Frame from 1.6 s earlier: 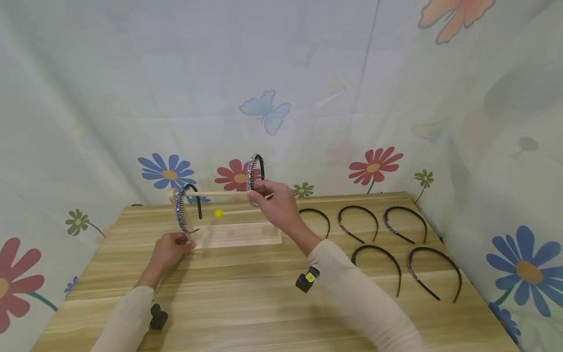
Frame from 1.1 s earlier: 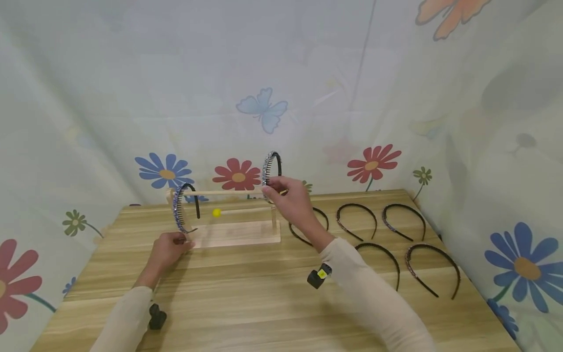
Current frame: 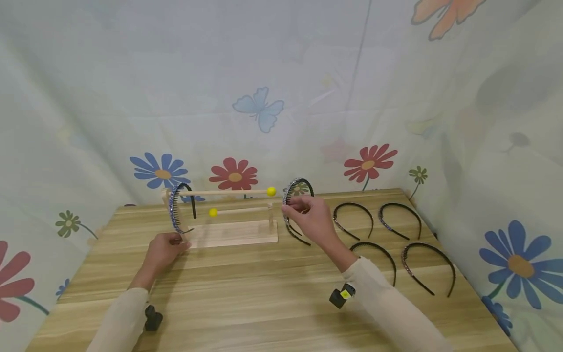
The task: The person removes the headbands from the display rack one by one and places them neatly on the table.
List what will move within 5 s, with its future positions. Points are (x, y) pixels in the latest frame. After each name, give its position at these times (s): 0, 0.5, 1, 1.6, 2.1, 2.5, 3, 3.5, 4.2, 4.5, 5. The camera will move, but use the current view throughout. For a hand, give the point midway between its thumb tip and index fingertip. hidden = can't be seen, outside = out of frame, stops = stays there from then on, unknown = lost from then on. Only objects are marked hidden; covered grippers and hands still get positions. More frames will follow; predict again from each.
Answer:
black headband with silver rhinestones: (296, 200) (304, 217) (311, 233) (317, 250) (317, 260) (316, 265) stops
right hand: (278, 205) (285, 219) (291, 232) (296, 250) (295, 257) (293, 260) (291, 261) (291, 262) (278, 234) (257, 222) (218, 217)

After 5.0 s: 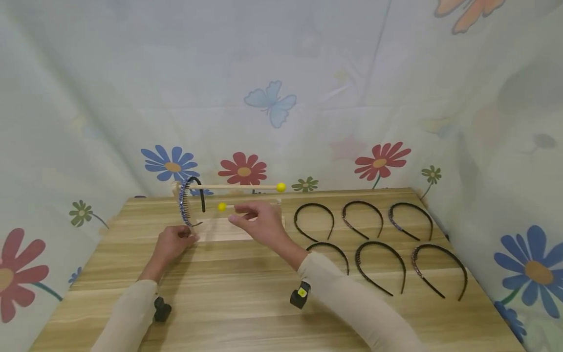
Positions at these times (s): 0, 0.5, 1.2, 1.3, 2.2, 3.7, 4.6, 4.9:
black headband with blue rhinestones: (189, 200) (189, 200) (189, 200) (189, 200) (198, 197) (238, 187) (251, 176) (259, 173)
right hand: (227, 212) (197, 215) (178, 214) (177, 215) (191, 207) (232, 196) (244, 189) (252, 184)

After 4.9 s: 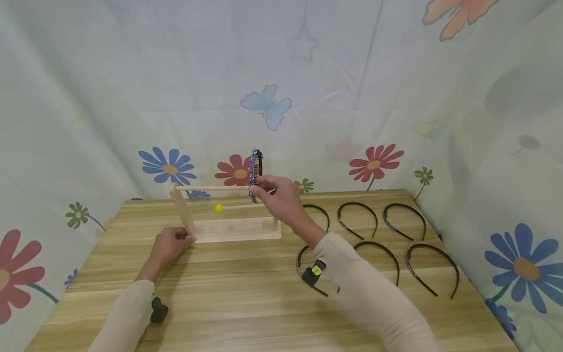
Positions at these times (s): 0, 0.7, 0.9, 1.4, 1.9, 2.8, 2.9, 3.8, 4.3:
black headband with blue rhinestones: (255, 174) (273, 171) (278, 173) (284, 179) (283, 196) (275, 224) (274, 229) (271, 252) (268, 259)
right hand: (248, 185) (264, 181) (268, 182) (271, 189) (267, 200) (257, 226) (256, 229) (252, 248) (250, 253)

